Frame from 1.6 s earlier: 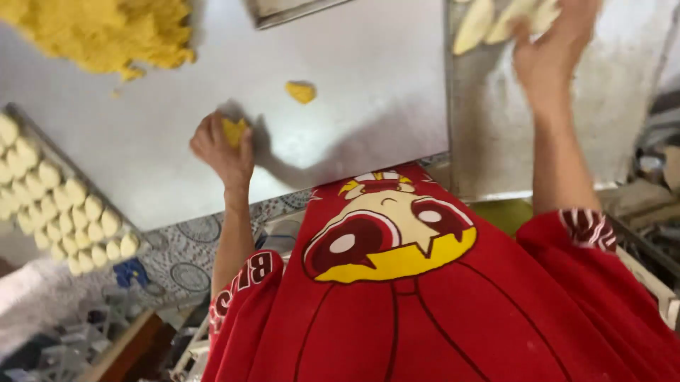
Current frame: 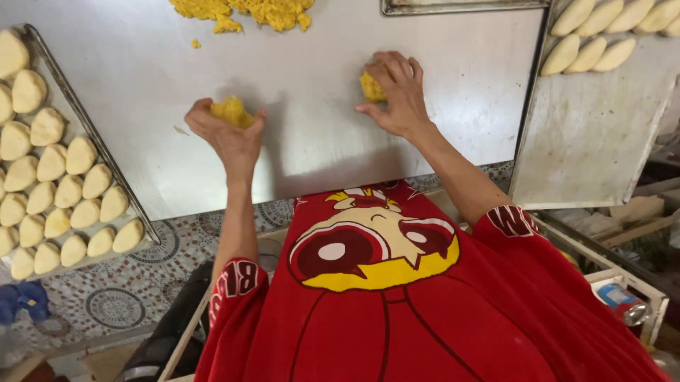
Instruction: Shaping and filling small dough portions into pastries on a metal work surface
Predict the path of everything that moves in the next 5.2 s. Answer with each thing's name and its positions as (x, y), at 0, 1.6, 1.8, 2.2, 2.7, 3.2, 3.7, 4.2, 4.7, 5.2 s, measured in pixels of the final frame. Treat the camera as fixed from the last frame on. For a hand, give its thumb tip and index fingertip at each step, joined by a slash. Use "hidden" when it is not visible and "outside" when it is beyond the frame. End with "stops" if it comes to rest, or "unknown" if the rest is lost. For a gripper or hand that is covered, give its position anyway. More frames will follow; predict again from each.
yellow filling log: (373, 85) hidden (378, 82) (368, 121) (364, 117) (355, 122) stops
pale pastry dough piece: hidden hidden hidden hidden hidden hidden hidden outside (457, 108) (470, 122)
small yellow filling portion: hidden hidden hidden hidden hidden (529, 80) (522, 106) (613, 19) (488, 125) (477, 138)

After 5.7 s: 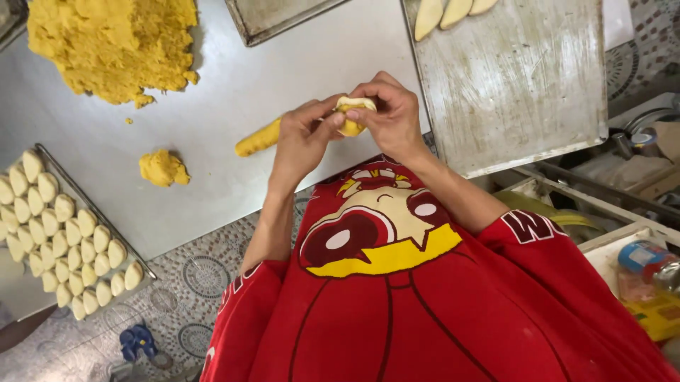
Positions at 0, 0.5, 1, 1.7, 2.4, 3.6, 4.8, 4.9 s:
pale pastry dough piece: (356, 105) (328, 103) (334, 154) (351, 134) (361, 122) outside outside outside
small yellow filling portion: (352, 122) (322, 109) (329, 155) hidden hidden hidden hidden hidden
left hand: (343, 114)/(343, 95) (320, 89)/(339, 78) (374, 174)/(355, 97) (319, 167)/(260, 120) (394, 190)/(367, 148) (331, 96)/(290, 69) (285, 130)/(273, 116) (281, 132)/(270, 118)
right hand: (342, 113)/(346, 93) (324, 121)/(334, 89) (345, 146)/(349, 130) (301, 122)/(308, 82) (360, 124)/(360, 116) outside (300, 124)/(288, 97) (281, 131)/(271, 103)

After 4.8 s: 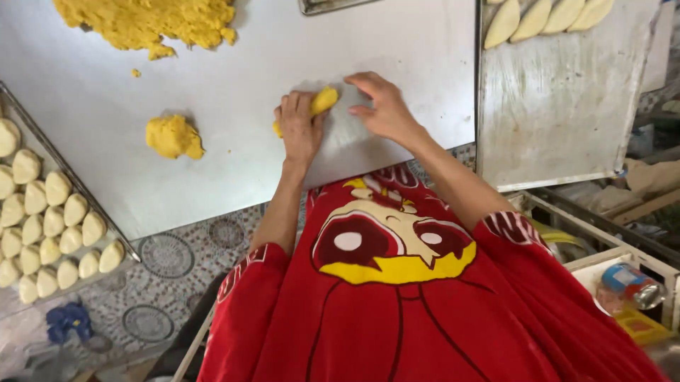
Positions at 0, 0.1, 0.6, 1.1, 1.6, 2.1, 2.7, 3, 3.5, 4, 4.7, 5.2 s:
pale pastry dough piece: hidden hidden hidden hidden hidden outside (386, 131) (430, 141) (467, 124) (453, 113) (410, 100) (396, 126)
small yellow filling portion: hidden hidden (336, 92) (506, 83) (530, 115) outside (399, 143) (427, 157) (463, 135) (445, 114) hidden hidden
left hand: (324, 115)/(318, 97) (321, 116)/(316, 99) (321, 115)/(313, 98) outside outside outside (389, 140)/(387, 130) (426, 153)/(429, 136) (453, 129)/(456, 108) (462, 100)/(474, 94) (418, 143)/(385, 76) (404, 166)/(366, 117)
right hand: (349, 112)/(345, 80) (325, 116)/(321, 83) (334, 100)/(332, 85) (488, 80)/(495, 77) (515, 107)/(518, 103) outside (386, 159)/(400, 127) (429, 147)/(429, 134) (459, 133)/(464, 111) (454, 123)/(459, 113) (410, 87)/(417, 43) (357, 93)/(370, 65)

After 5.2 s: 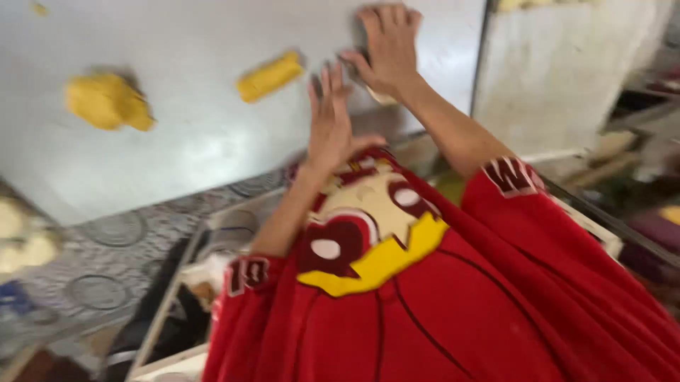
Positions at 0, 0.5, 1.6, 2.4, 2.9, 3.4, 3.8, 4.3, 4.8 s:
yellow filling log: (270, 76) (270, 76) (302, 35) (339, 69) (271, 26) stops
pale pastry dough piece: (380, 95) (386, 83) outside outside outside outside outside outside hidden
pale pastry dough piece: hidden hidden hidden hidden hidden hidden outside (372, 32) (363, 94)
small yellow filling portion: hidden hidden hidden hidden (484, 38) (504, 62) (521, 32) (422, 45) (374, 110)
left hand: (382, 139)/(341, 79) (401, 173)/(390, 118) outside (363, 83)/(356, 60) outside outside outside (378, 40)/(366, 25) (372, 113)/(367, 85)
right hand: (335, 50)/(350, 13) (376, 87)/(381, 60) outside (345, 75)/(351, 49) (484, 26)/(489, 22) (486, 61)/(498, 58) (492, 32)/(511, 32) (369, 56)/(386, 26) (372, 130)/(382, 90)

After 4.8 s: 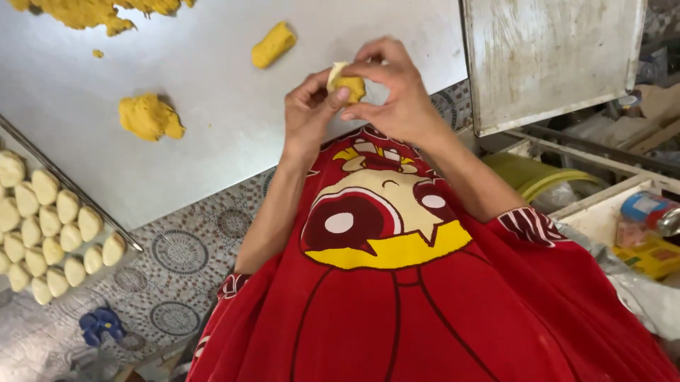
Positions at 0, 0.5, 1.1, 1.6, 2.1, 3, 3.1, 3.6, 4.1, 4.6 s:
yellow filling log: (273, 45) (273, 45) (273, 45) (273, 45) (273, 45) (273, 45) (273, 45) (275, 43) (277, 86) (401, 74)
pale pastry dough piece: (337, 76) (409, 77) (409, 55) (408, 78) (372, 50) (377, 59) (376, 63) (385, 66) outside outside
small yellow filling portion: (350, 89) (409, 84) hidden hidden hidden hidden hidden hidden hidden hidden
left hand: (348, 92)/(344, 71) (391, 79)/(385, 56) (407, 31)/(410, 27) (442, 90)/(437, 23) (380, 96)/(321, 35) (417, 121)/(390, 114) (418, 121)/(394, 108) (279, 57)/(259, 26) (283, 94)/(276, 69) (424, 81)/(416, 55)
right hand: (350, 106)/(348, 68) (401, 81)/(407, 54) (406, 68)/(408, 43) (416, 74)/(417, 60) (332, 55)/(342, 3) (386, 62)/(386, 53) (353, 67)/(355, 27) (394, 71)/(400, 52) outside (421, 82)/(418, 41)

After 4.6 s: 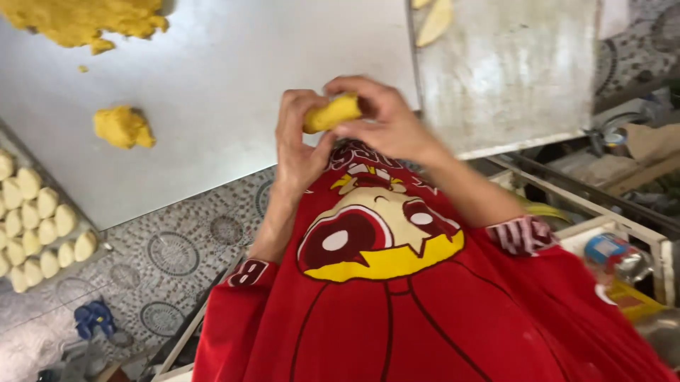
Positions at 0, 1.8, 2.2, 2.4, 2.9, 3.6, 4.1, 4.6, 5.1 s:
yellow filling log: (331, 112) (273, 80) stops
pale pastry dough piece: hidden hidden outside (320, 85) (323, 116) (322, 132) (332, 122) (319, 95) (316, 105)
small yellow filling portion: hidden (404, 78) (346, 2) (355, 83) (389, 110) (373, 115) (363, 118) (333, 107) (317, 123)
left hand: (341, 122)/(328, 100) outside outside (321, 103)/(301, 63) (326, 125)/(325, 114) (324, 137)/(317, 128) (339, 125)/(335, 116) (321, 106)/(327, 99) (307, 111)/(312, 97)
right hand: (340, 123)/(335, 86) (385, 71)/(391, 71) outside (326, 85)/(324, 65) (363, 119)/(360, 99) (331, 137)/(334, 133) (334, 127)/(338, 120) (326, 127)/(333, 92) (316, 118)/(315, 96)

